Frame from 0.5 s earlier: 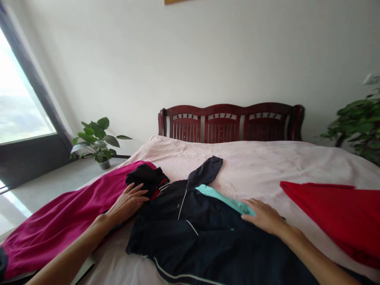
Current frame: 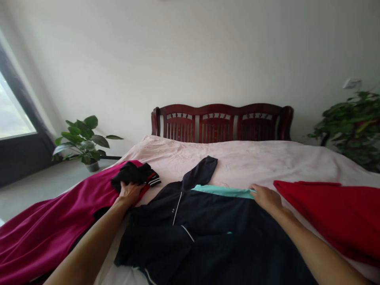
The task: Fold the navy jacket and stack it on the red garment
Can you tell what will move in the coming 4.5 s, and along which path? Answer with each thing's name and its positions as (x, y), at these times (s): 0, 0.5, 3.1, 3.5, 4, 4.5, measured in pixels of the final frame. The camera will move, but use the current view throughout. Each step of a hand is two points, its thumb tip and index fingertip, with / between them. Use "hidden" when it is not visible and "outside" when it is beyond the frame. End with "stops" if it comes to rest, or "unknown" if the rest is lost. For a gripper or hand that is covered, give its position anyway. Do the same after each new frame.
navy jacket with mint panels: (208, 236) (211, 237) (236, 276) (222, 259) (210, 242) (217, 248)
left hand: (141, 187)/(148, 186) (151, 223)/(156, 213) (148, 234)/(151, 231) (162, 210)/(159, 218) (158, 194)/(157, 195) (166, 241)/(168, 225)
right hand: (255, 194)/(248, 192) (254, 217)/(250, 209) (366, 283)/(343, 269) (258, 209)/(250, 201) (220, 187)/(222, 182) (278, 255)/(269, 234)

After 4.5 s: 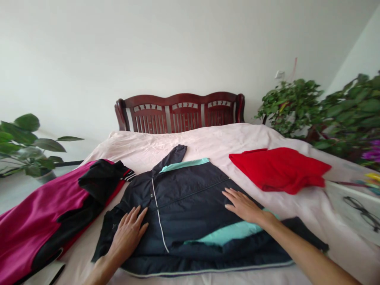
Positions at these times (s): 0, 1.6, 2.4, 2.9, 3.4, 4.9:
navy jacket with mint panels: (187, 212) (179, 206) (177, 207) stops
left hand: (144, 221)/(145, 208) (121, 243)/(124, 245) (124, 237)/(124, 237) (128, 233)/(132, 234) (155, 214)/(151, 206) (121, 250)/(127, 249)
right hand: (227, 203)/(223, 192) (254, 215)/(252, 215) (233, 196)/(234, 192) (234, 195)/(234, 191) (210, 216)/(205, 203) (236, 187)/(240, 186)

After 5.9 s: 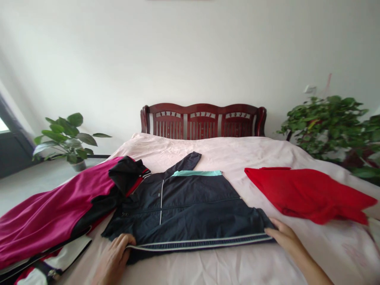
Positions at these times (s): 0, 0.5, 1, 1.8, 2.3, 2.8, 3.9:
navy jacket with mint panels: (187, 212) (186, 211) (195, 218) (192, 219) (194, 214) (195, 220) (193, 211)
left hand: (128, 247)/(133, 247) (128, 246)/(128, 247) (134, 249)/(138, 249) (160, 255)/(165, 229) (145, 251)/(153, 233) unknown
right hand: (266, 226)/(261, 219) (250, 215)/(254, 213) unknown

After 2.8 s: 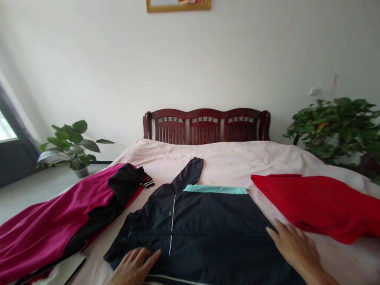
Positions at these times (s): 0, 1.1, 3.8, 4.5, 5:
navy jacket with mint panels: (199, 234) (197, 223) (203, 232) (204, 238) (205, 241)
right hand: (268, 227)/(270, 223) (212, 189)/(210, 186) (252, 193)/(251, 190) (258, 209)/(257, 205) unknown

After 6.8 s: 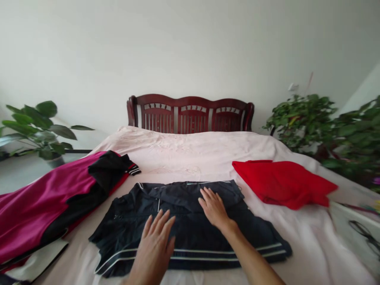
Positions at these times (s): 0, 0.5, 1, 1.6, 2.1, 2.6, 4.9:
navy jacket with mint panels: (190, 226) (188, 224) (192, 224) (186, 222) (184, 224) (183, 226) (161, 224)
left hand: (170, 236)/(174, 217) (180, 207)/(178, 193) (190, 227)/(187, 207) (149, 239)/(155, 222) (206, 221)/(206, 206) (212, 219)/(214, 205) (168, 193)/(169, 195)
right hand: (199, 198)/(199, 190) (213, 191)/(215, 182) (211, 215)/(207, 200) (237, 221)/(234, 207) (246, 207)/(247, 206) (249, 204)/(251, 211) (166, 220)/(165, 207)

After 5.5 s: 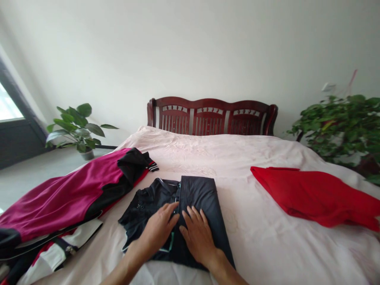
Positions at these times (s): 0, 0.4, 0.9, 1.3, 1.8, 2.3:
navy jacket with mint panels: (178, 220) (176, 220) (178, 220) (179, 219) (178, 213) (164, 210)
left hand: (177, 215)/(180, 204) (179, 241)/(183, 221) (175, 242)/(183, 224) (189, 250)/(193, 225) unknown
right hand: (182, 226)/(182, 212) (194, 200)/(192, 189) (212, 198)/(217, 189) (218, 211)/(210, 214) (190, 183)/(187, 179) (157, 241)/(157, 217)

